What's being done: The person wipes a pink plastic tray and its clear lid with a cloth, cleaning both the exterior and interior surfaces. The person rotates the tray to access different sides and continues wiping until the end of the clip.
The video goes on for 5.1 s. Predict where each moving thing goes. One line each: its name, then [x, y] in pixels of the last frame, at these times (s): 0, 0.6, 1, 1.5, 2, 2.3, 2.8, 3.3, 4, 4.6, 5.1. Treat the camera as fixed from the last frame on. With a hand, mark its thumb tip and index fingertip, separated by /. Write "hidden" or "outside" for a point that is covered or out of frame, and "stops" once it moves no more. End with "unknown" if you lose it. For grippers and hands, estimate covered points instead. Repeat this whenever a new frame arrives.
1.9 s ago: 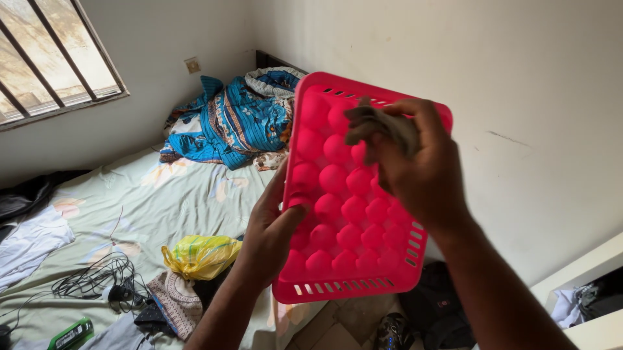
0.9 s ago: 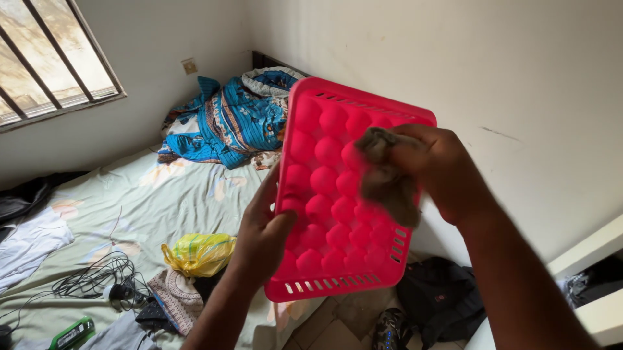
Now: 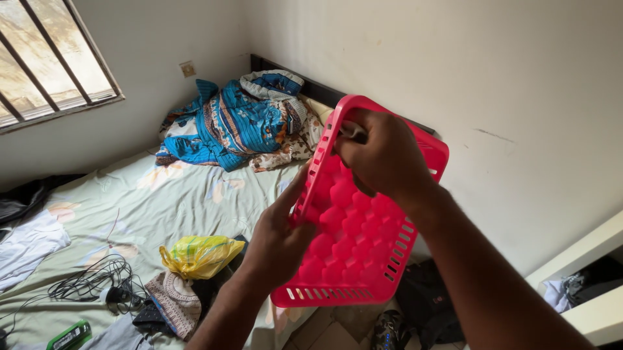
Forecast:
pink plastic egg tray: [358, 206] [336, 190] [352, 195] [342, 196] [330, 170] [344, 169] [339, 173] [332, 164] [353, 161] [335, 160] [341, 158]
brownish-grey cloth: [351, 132] [379, 152] [378, 133] [374, 143] [407, 152] [422, 109] [384, 129] [406, 167] [408, 117] [415, 164] [435, 109]
left hand: [314, 228]/[314, 163] [287, 215]/[282, 156] [301, 216]/[298, 157] [296, 229]/[302, 156] [277, 202]/[273, 138] [288, 200]/[283, 137] [285, 215]/[292, 142] [271, 200]/[266, 136] [286, 205]/[291, 129] [270, 199]/[268, 133] [278, 197]/[274, 130]
right hand: [338, 142]/[348, 149] [386, 159]/[374, 151] [375, 138]/[391, 122] [367, 144]/[361, 149] [414, 148]/[403, 139] [423, 114]/[435, 101] [378, 123]/[371, 121] [403, 147]/[394, 148] [414, 120]/[395, 111] [418, 145]/[399, 151] [438, 120]/[432, 108]

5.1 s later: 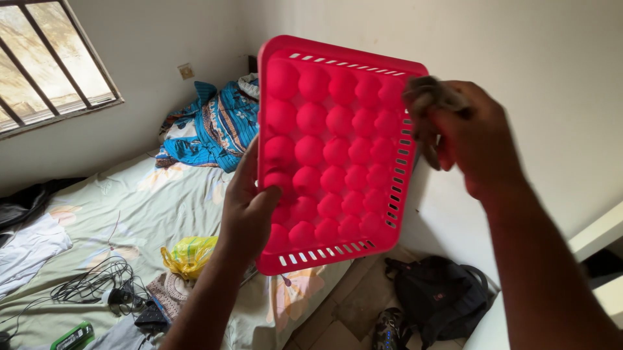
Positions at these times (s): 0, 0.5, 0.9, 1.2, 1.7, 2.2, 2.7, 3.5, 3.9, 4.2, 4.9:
pink plastic egg tray: [337, 156] [345, 161] [333, 160] [318, 148] [343, 149] [334, 163] [320, 132] [334, 154] [331, 146] [353, 141] [340, 155]
brownish-grey cloth: [428, 105] [397, 115] [410, 142] [432, 127] [395, 115] [396, 153] [431, 133] [392, 149] [414, 121] [381, 118] [396, 159]
left hand: [276, 194]/[270, 130] [283, 210]/[281, 135] [271, 204]/[266, 136] [259, 192]/[256, 127] [284, 195]/[274, 124] [272, 216]/[271, 143] [260, 183]/[253, 119] [270, 194]/[265, 130] [269, 188]/[256, 124] [289, 187]/[280, 115] [279, 198]/[276, 131]
right hand: [431, 115]/[425, 104] [396, 113]/[388, 116] [403, 128]/[393, 135] [438, 130]/[420, 125] [387, 110]/[383, 119] [392, 142]/[381, 148] [436, 140]/[411, 136] [397, 148]/[381, 151] [414, 123]/[402, 109] [379, 130]/[374, 106] [400, 150]/[396, 158]

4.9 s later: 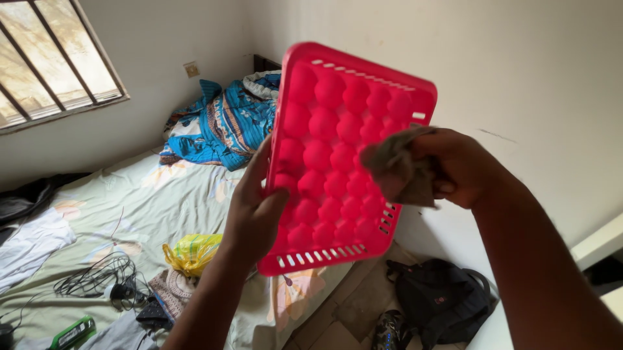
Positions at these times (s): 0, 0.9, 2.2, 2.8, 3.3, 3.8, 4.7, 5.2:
pink plastic egg tray: [345, 158] [363, 157] [378, 170] [373, 179] [383, 160] [381, 176] [382, 150] [389, 158]
brownish-grey cloth: [401, 163] [369, 128] [363, 132] [379, 159] [341, 129] [355, 143] [323, 151] [347, 165]
left hand: [282, 200]/[281, 132] [303, 193]/[298, 127] [315, 193]/[309, 136] [314, 203]/[316, 141] [318, 190]/[316, 131] [322, 209]/[322, 144] [298, 142]/[315, 117] [318, 165]/[312, 128]
right hand: [405, 155]/[401, 163] [363, 146]/[355, 120] [365, 148]/[359, 117] [377, 152]/[373, 158] [343, 142]/[335, 106] [355, 148]/[340, 160] [321, 150]/[316, 129] [345, 169]/[344, 178]

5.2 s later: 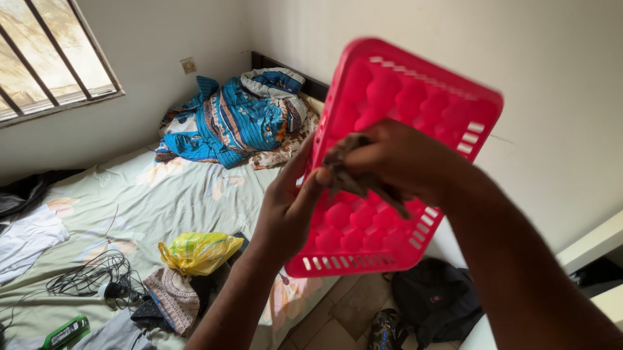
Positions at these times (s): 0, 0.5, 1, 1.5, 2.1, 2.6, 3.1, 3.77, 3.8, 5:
pink plastic egg tray: [391, 160] [371, 133] [373, 140] [351, 128] [372, 133] [347, 120] [363, 119] [356, 124] [360, 124] [374, 121]
brownish-grey cloth: [349, 167] [370, 125] [339, 145] [400, 145] [367, 144] [408, 165] [388, 132] [439, 112] [440, 108] [415, 131]
left hand: [319, 167]/[313, 129] [289, 136]/[298, 105] [307, 149]/[301, 108] [277, 136]/[278, 101] [301, 142]/[296, 102] [269, 129]/[273, 97] [280, 127]/[282, 92] [276, 137]/[274, 94] [279, 138]/[275, 93] [291, 135]/[287, 88]
right hand: [346, 172]/[345, 180] [369, 139]/[355, 109] [336, 155]/[321, 148] [403, 153]/[380, 151] [367, 156]/[348, 141] [420, 174]/[384, 168] [390, 149]/[379, 112] [439, 135]/[412, 115] [441, 128]/[417, 104] [412, 136]/[400, 123]

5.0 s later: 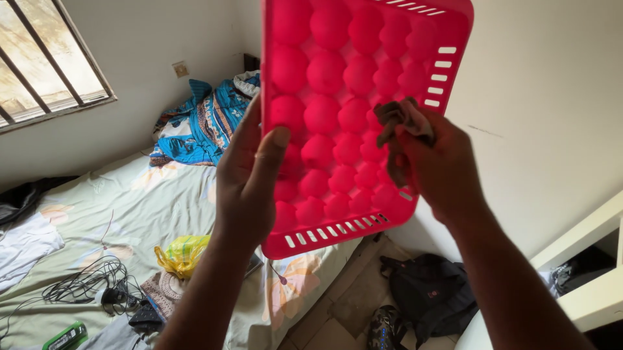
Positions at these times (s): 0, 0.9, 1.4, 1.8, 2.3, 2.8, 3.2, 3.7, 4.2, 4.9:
pink plastic egg tray: [358, 117] [339, 115] [357, 116] [327, 108] [352, 105] [343, 104] [348, 103] [361, 119] [352, 102] [365, 111]
brownish-grey cloth: [401, 126] [446, 125] [403, 136] [414, 149] [397, 141] [398, 171] [377, 146] [385, 161] [370, 144] [375, 170]
left hand: [277, 133]/[273, 87] [257, 129]/[257, 91] [274, 125]/[268, 79] [247, 123]/[252, 91] [267, 118]/[264, 78] [261, 125]/[255, 85] [266, 118]/[271, 81] [268, 132]/[265, 88] [266, 120]/[263, 80] [279, 129]/[275, 88]
right hand: [398, 131]/[386, 119] [448, 144]/[413, 128] [406, 152]/[385, 136] [423, 160]/[392, 144] [395, 151]/[378, 139] [411, 173]/[382, 169] [375, 157]/[362, 134] [392, 168]/[367, 161] [362, 157]/[349, 127] [377, 174]/[352, 172]

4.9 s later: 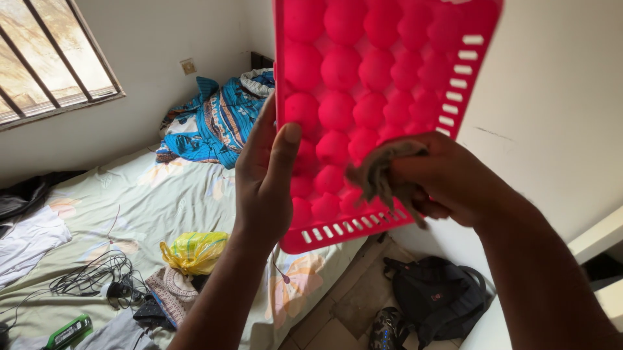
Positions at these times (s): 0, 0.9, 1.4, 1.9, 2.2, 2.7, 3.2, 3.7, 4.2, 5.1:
pink plastic egg tray: [378, 111] [395, 113] [387, 102] [396, 114] [397, 101] [331, 70] [331, 72] [335, 53] [365, 66] [388, 85]
brownish-grey cloth: [386, 171] [350, 162] [343, 155] [329, 163] [330, 185] [410, 162] [426, 164] [450, 139] [330, 151] [331, 194]
left hand: [291, 127]/[287, 85] [305, 126]/[302, 85] [296, 112]/[302, 74] [306, 126]/[305, 88] [305, 117]/[301, 72] [238, 85]/[254, 58] [236, 87]/[255, 63] [231, 69]/[256, 56] [276, 78]/[277, 42] [297, 100]/[285, 55]
right hand: [387, 175]/[361, 172] [354, 172]/[329, 154] [341, 179]/[327, 133] [309, 165]/[310, 180] [333, 187]/[319, 201] [407, 164]/[374, 150] [435, 167]/[423, 162] [448, 134]/[429, 109] [327, 161]/[325, 123] [328, 191]/[311, 197]

